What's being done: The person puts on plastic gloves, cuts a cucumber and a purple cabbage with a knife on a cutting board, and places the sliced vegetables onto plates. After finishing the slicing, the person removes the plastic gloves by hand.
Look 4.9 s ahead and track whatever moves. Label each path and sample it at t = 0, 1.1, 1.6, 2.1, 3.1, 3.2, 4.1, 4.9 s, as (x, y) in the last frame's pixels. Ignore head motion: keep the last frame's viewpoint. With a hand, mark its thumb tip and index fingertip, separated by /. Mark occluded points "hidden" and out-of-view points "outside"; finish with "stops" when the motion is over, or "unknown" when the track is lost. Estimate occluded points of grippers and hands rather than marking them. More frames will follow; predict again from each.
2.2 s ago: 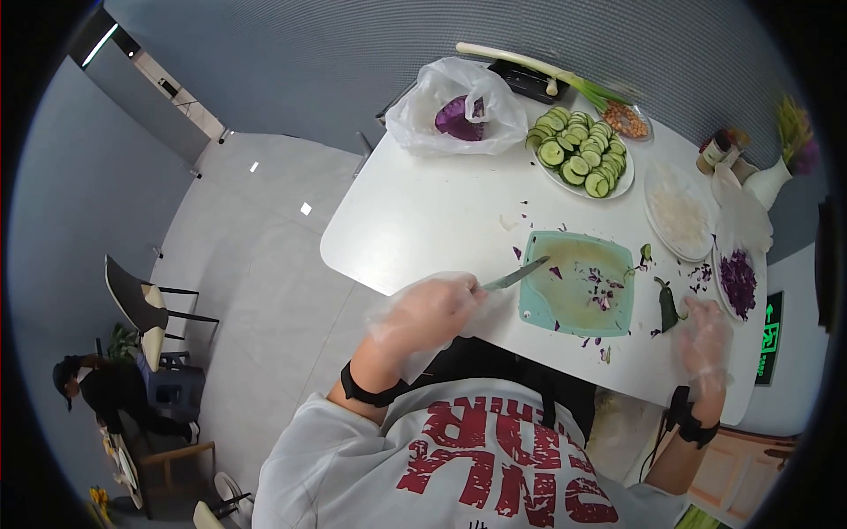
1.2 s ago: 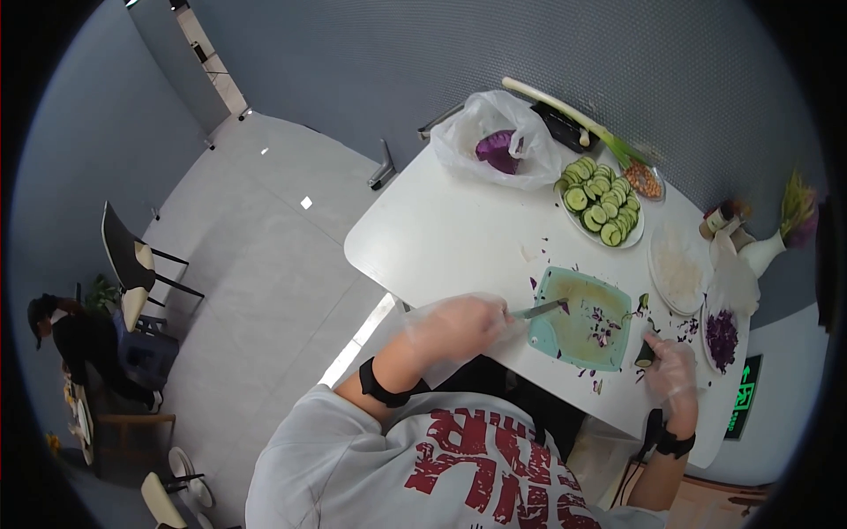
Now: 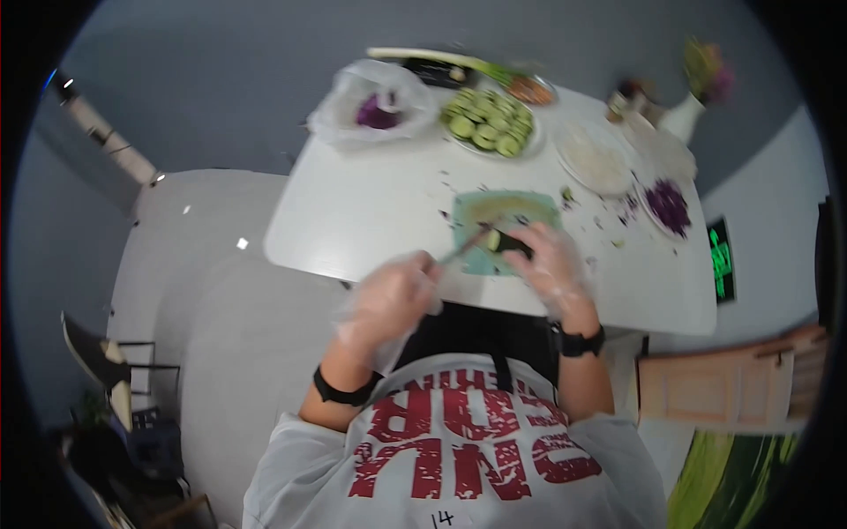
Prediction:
knife with mint-green handle: (458, 251) (480, 234) (483, 242) (475, 252) (481, 245) (482, 245) (487, 241) (488, 237)
left hand: (436, 271)/(424, 280) (459, 268)/(458, 252) (462, 275)/(458, 261) (448, 292)/(444, 288) (456, 284)/(449, 280) (456, 284)/(450, 280) (462, 276)/(451, 275) (458, 277)/(450, 273)

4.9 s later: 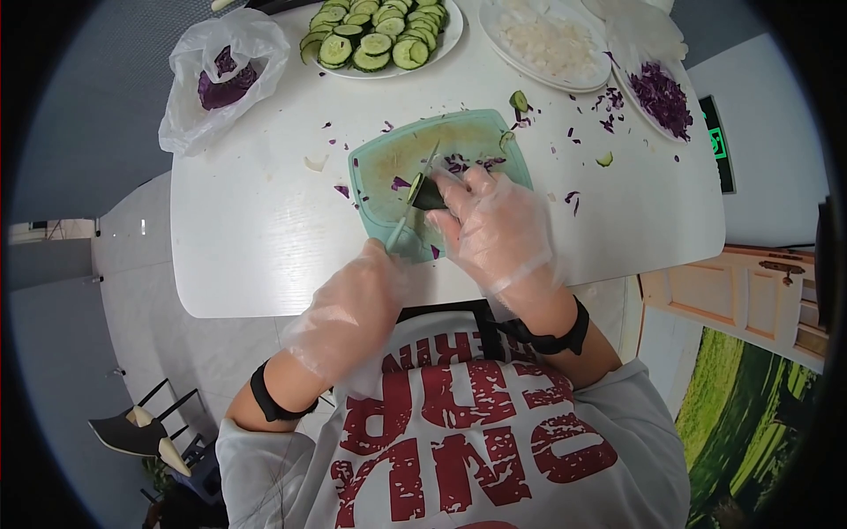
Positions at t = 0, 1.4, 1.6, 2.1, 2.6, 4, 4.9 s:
knife with mint-green handle: (410, 204) (390, 208) (382, 203) (404, 224) (380, 216) (417, 211) (417, 212)
thin cucumber slice: (414, 186) (398, 183) (401, 192) (429, 213) hidden (462, 172) (462, 172)
left hand: (384, 279)/(373, 274) (363, 251)/(346, 257) (351, 249)/(331, 252) (377, 270)/(348, 267) (353, 266)/(330, 267) (398, 269)/(379, 284) (402, 271)/(383, 286)
right hand: (439, 218)/(444, 183) (439, 221)/(446, 183) (451, 220)/(457, 178) (454, 226)/(434, 209) (488, 161)/(480, 131) (444, 220)/(451, 197) (443, 220)/(451, 195)

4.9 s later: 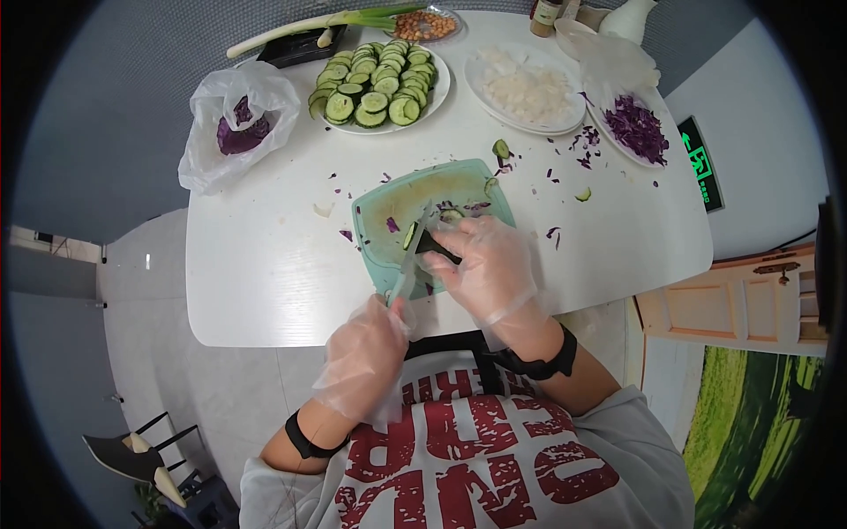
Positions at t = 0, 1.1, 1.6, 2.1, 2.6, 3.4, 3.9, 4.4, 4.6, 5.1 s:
knife with mint-green handle: (412, 253) (386, 259) (408, 243) (397, 247) (405, 247) stops
left hand: (399, 305)/(383, 319) (376, 286)/(367, 309) (391, 283)/(378, 303) (383, 284)/(373, 304) (389, 291)/(375, 311) (396, 296)/(379, 313) stops

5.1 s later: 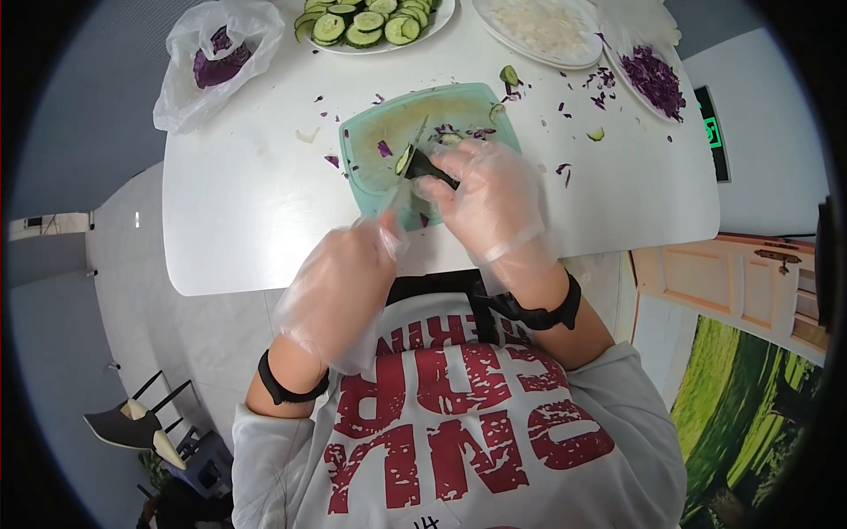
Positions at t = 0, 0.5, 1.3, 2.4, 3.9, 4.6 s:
knife with mint-green handle: (406, 172) (403, 179) (403, 172) (382, 200) (368, 160) (380, 178)
round cucumber slice: (404, 160) (404, 160) (404, 160) (401, 185) (400, 27) (400, 27)
left hand: (390, 222)/(367, 255) (385, 225)/(364, 262) (385, 220)/(362, 251) (364, 252)/(330, 267) (331, 210)/(303, 219) (359, 237)/(334, 258)
right hand: (432, 184)/(442, 164) (432, 183)/(445, 165) (433, 181)/(447, 169) (436, 197)/(416, 179) (401, 3)/outside (427, 189)/(442, 166)

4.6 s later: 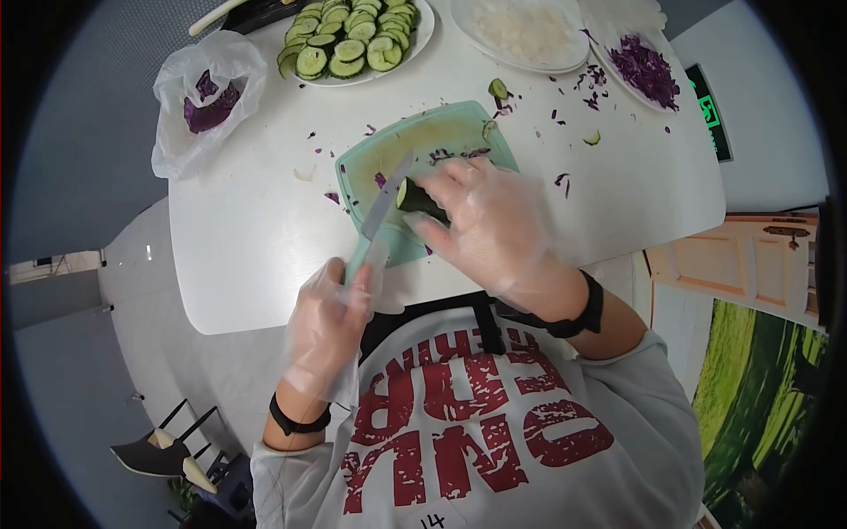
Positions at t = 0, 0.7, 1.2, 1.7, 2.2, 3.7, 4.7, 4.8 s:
knife with mint-green handle: (380, 212) (401, 221) (405, 218) (405, 217) (404, 217) (400, 212) stops
left hand: (366, 272)/(345, 294) (386, 282)/(363, 299) (389, 281)/(370, 299) (388, 280)/(372, 295) (387, 281)/(371, 297) (387, 266)/(365, 296) (384, 267)/(364, 305) (385, 267)/(365, 303)

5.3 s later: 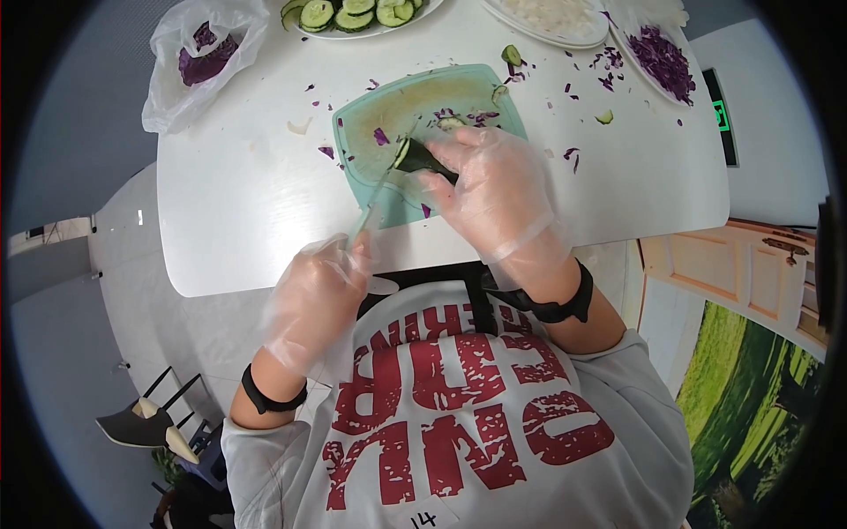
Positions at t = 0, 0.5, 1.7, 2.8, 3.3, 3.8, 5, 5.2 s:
knife with mint-green handle: (385, 179) (399, 180) (401, 178) (400, 178) (399, 175) stops
left hand: (363, 242)/(344, 265) (374, 241)/(355, 260) (377, 239)/(354, 265) (379, 235)/(354, 268) (379, 234)/(350, 269) (380, 224)/(353, 264) (377, 237)/(355, 238) (381, 226)/(351, 255)

